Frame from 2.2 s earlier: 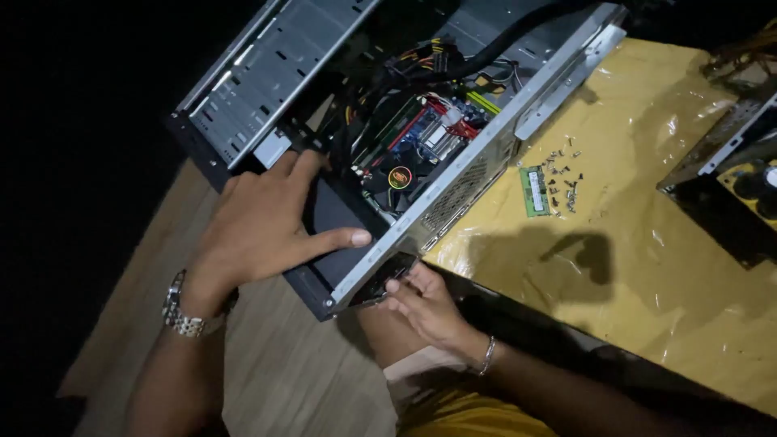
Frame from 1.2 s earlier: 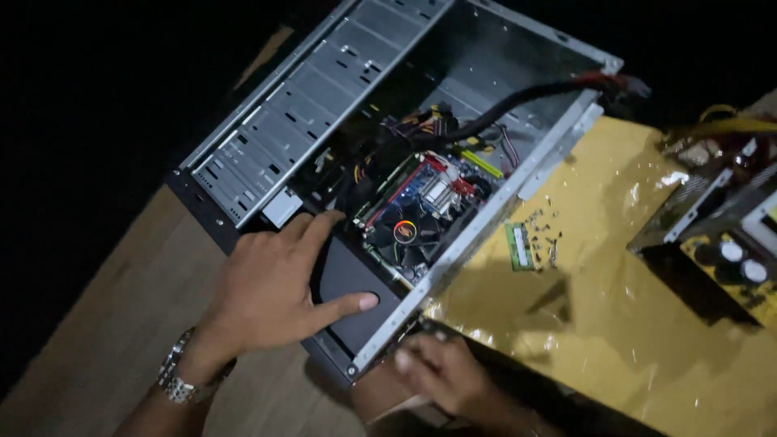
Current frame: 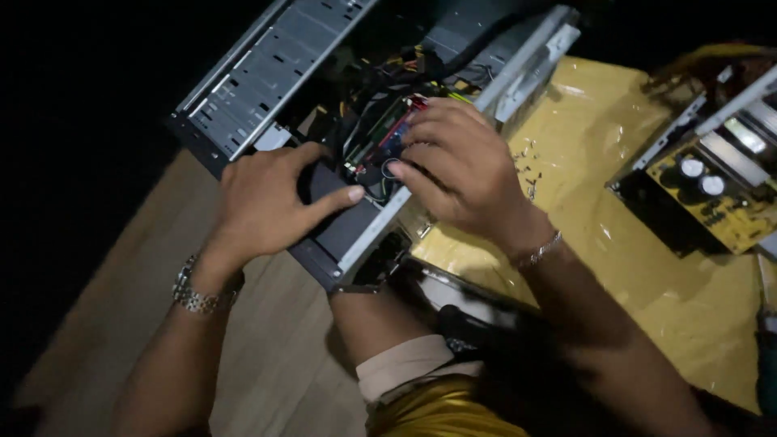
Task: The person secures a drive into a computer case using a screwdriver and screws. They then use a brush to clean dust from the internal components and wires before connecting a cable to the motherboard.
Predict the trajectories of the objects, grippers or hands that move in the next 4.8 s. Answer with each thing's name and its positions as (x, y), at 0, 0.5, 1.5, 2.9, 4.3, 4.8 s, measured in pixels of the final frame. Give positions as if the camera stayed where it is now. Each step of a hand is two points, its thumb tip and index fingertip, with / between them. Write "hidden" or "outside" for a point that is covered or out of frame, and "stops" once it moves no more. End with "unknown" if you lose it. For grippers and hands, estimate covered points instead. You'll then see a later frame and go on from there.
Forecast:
left hand: (360, 190)/(333, 157) (362, 186)/(331, 164) (362, 195)/(339, 171) (361, 181)/(331, 175) (314, 163)/(318, 161) (316, 173)/(317, 162)
right hand: (386, 168)/(403, 159) (360, 292)/(397, 245) (369, 287)/(387, 259) (384, 325)/(383, 290) (380, 297)/(382, 272) (382, 297)/(381, 274)

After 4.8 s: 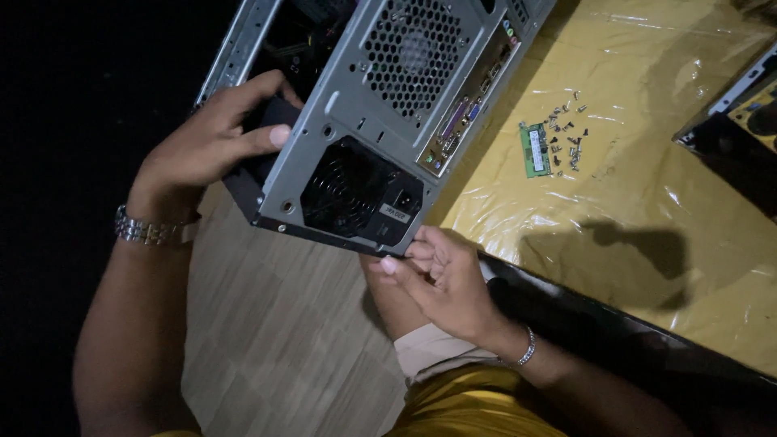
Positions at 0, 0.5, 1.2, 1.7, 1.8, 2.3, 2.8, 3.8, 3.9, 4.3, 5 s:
black power supply box: (328, 180) (321, 186) (329, 190) (344, 191) (350, 201) (350, 198) (358, 191) (434, 223) stops
left hand: (290, 135)/(302, 125) (274, 141)/(297, 125) (292, 149)/(307, 127) (333, 166)/(330, 134) (357, 176)/(342, 141) (366, 175)/(344, 143) (382, 174)/(353, 142) (386, 294)/(379, 282) (537, 354)/(513, 350) (683, 265)/(641, 293) outside
right hand: (387, 268)/(387, 244) (378, 276)/(382, 246) (382, 275)/(384, 243) (392, 278)/(400, 237) (397, 281)/(408, 243) (405, 278)/(416, 251) (484, 244)/(487, 258) (595, 171)/(597, 176) (617, 177)/(612, 190) (647, 386)/(682, 421) outside

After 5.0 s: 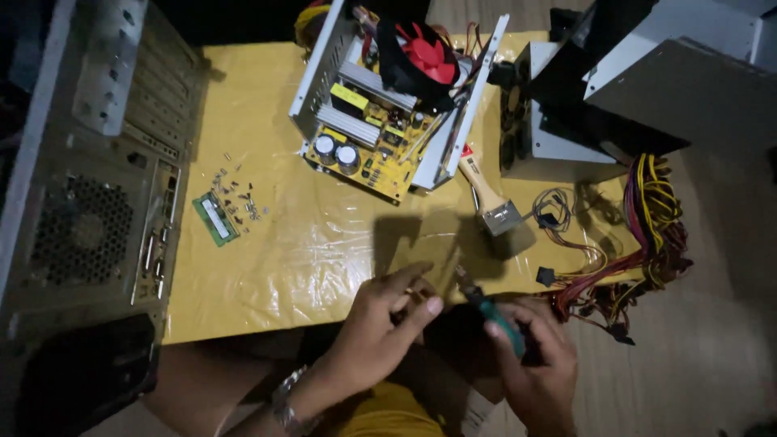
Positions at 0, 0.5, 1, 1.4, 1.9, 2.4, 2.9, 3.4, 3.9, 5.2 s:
green-handled screwdriver: (500, 323) (446, 356) (446, 345) (510, 323) (592, 295) (614, 323) (628, 350) (598, 351) (548, 330) (332, 312)
paintbrush with red-tipped wooden handle: (493, 204) (493, 204) (493, 204) (493, 204) (549, 215) (565, 245) (583, 268) (566, 264) (505, 230) (505, 230)
metal screwdriver shaft: (460, 272) (438, 299) (414, 327) hidden hidden hidden (482, 211) (472, 238) stops
metal screwdriver shaft: (476, 200) (476, 200) (476, 200) (476, 200) (476, 200) (476, 200) (478, 196) (474, 178) (440, 292) (250, 280)
left hand: (435, 299)/(443, 272) (436, 336)/(420, 364) (401, 303)/(408, 331) (456, 261)/(452, 269) (487, 236)/(480, 238) (504, 243)/(499, 233) (503, 236)/(487, 248) (480, 196)/(476, 218) (451, 294)/(448, 302) (252, 294)/(241, 294)
right hand: (491, 326)/(494, 314) (440, 355)/(425, 353) (433, 341)/(432, 348) (503, 284)/(531, 240) (573, 262)/(580, 267) (606, 302)/(601, 294) (617, 316)/(617, 310) (579, 317)/(590, 314) (512, 288)/(521, 258) (296, 318)/(271, 294)

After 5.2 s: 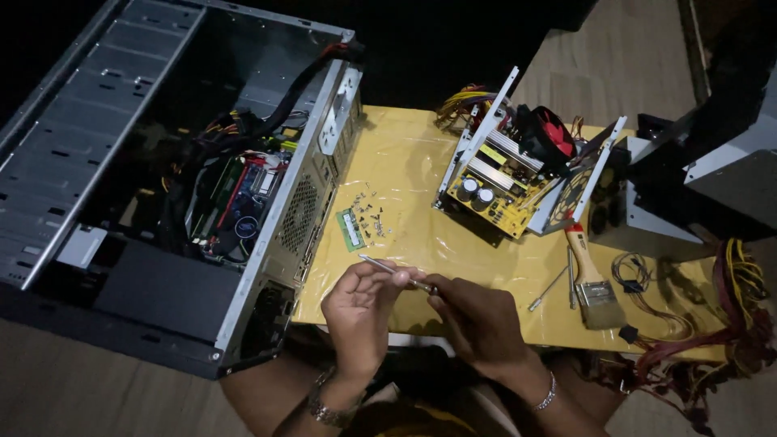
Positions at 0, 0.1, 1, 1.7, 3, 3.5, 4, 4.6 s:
green-handled screwdriver: (459, 303) (459, 303) (464, 293) (468, 288) (489, 350) (510, 383) (512, 372) (443, 354)
metal screwdriver shaft: (388, 269) (389, 270) (418, 254) (424, 247) (417, 315) (429, 357) (437, 338) (351, 321)
small screw: hidden hidden hidden hidden (382, 299) (392, 345) (403, 317) (308, 306)
left hand: (408, 273)/(395, 273) (407, 274)/(397, 277) (381, 262)/(374, 251) (357, 229)/(350, 213) (379, 300)/(378, 289) (386, 341)/(385, 338) (372, 404)/(333, 330) (272, 340)/(181, 244)
right hand: (433, 301)/(418, 278) (432, 300)/(418, 277) (446, 295)/(451, 261) (450, 285)/(458, 262) (481, 355)/(465, 340) (506, 392)/(483, 354) (508, 389)/(498, 354) (432, 358)/(423, 344)

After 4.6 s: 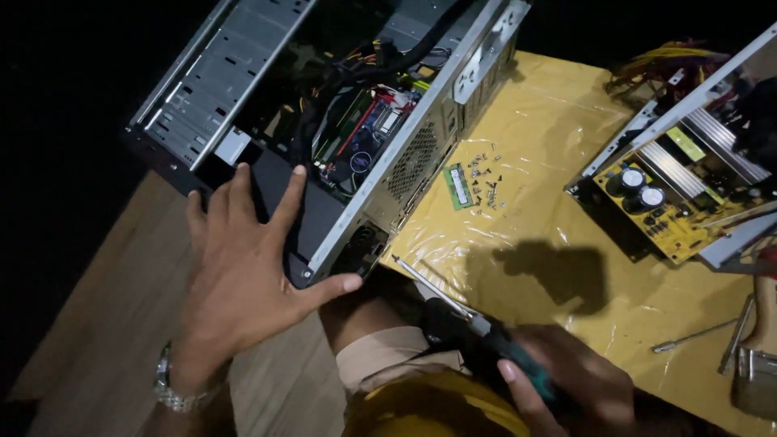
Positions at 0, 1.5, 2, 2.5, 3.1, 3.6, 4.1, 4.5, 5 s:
black power supply box: (303, 212) (293, 200) (286, 197) (281, 205) (269, 205) (274, 203) (278, 201) (277, 201) (264, 206)
green-handled screwdriver: (522, 362) (474, 303) (464, 295) (486, 292) (497, 305) (480, 300) (509, 297) (518, 307) (483, 292)
metal screwdriver shaft: (433, 289) (400, 248) (396, 247) (419, 251) (427, 252) (414, 247) (426, 245) (453, 251) (425, 244)
small screw: (396, 259) (367, 224) (363, 224) hidden hidden hidden hidden hidden hidden
left hand: (355, 279)/(301, 166) (341, 253)/(298, 161) (342, 259)/(295, 162) (326, 274)/(283, 151) (311, 255)/(276, 155) (329, 258)/(267, 152) (324, 249)/(278, 155) (336, 260)/(268, 158) (312, 253)/(265, 165)
right hand: (509, 361)/(503, 341) (465, 310)/(464, 284) (463, 300)/(458, 279) (483, 304)/(486, 269) (465, 306)/(484, 289) (467, 293)/(467, 273) (479, 302)/(493, 274) (500, 297)/(509, 283) (455, 298)/(471, 287)

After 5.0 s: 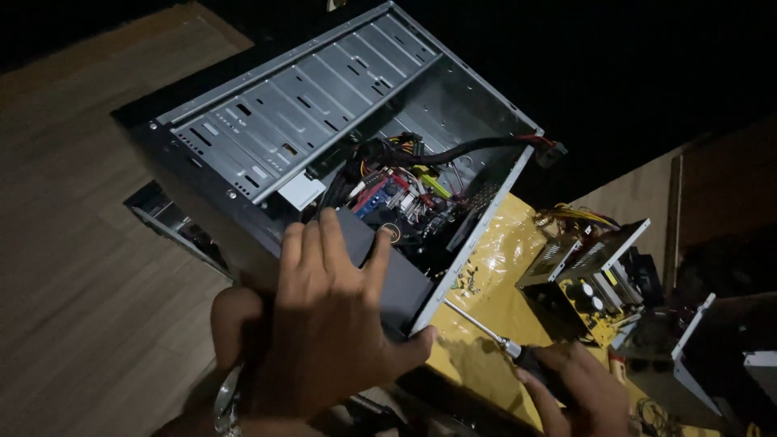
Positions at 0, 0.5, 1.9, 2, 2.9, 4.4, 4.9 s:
black power supply box: (386, 269) (389, 274) (389, 277) (391, 276) (405, 280) (395, 277) (395, 277)
green-handled screwdriver: (540, 368) (528, 377) (544, 374) (541, 361) (547, 380) (544, 397) (570, 413)
metal screwdriver shaft: (474, 322) (464, 324) (472, 323) (473, 320) (479, 325) (514, 333) (529, 352)
left hand: (440, 325)/(385, 228) (437, 322)/(385, 229) (439, 322)/(391, 223) (436, 322)/(392, 224) (458, 336)/(406, 232) (464, 269)/(469, 260) (512, 304)/(512, 301)
right hand: (513, 373)/(522, 363) (518, 371)/(512, 369) (519, 381)/(529, 358) (523, 369)/(534, 344) (534, 378)/(523, 355) (531, 392)/(535, 373) (558, 412)/(561, 389)

